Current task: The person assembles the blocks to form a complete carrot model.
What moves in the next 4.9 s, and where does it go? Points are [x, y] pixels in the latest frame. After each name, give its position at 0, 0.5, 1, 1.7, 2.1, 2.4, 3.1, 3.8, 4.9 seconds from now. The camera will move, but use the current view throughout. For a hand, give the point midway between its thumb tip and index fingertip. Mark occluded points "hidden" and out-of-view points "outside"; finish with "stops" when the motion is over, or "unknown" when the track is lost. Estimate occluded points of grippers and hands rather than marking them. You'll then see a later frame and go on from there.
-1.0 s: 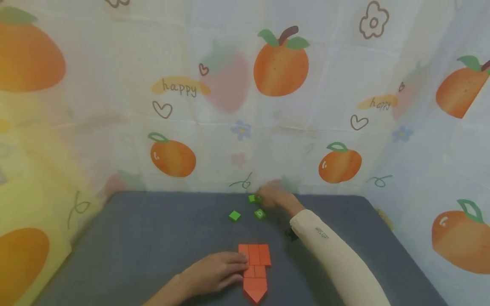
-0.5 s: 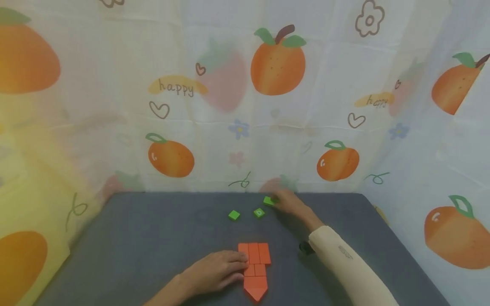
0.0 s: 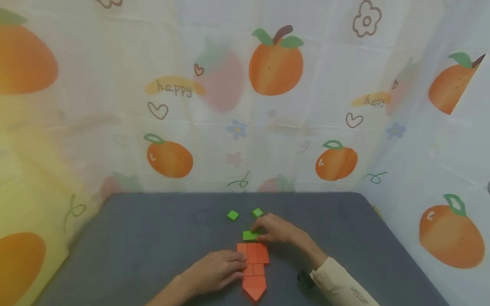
small green square block: [257, 212] [257, 212] [257, 212] [268, 216] [274, 217] [277, 225] [265, 232] stops
right hand: [250, 235] [249, 236] [250, 236] [254, 217] [265, 217] [273, 227] [260, 232] [258, 232] [263, 248]

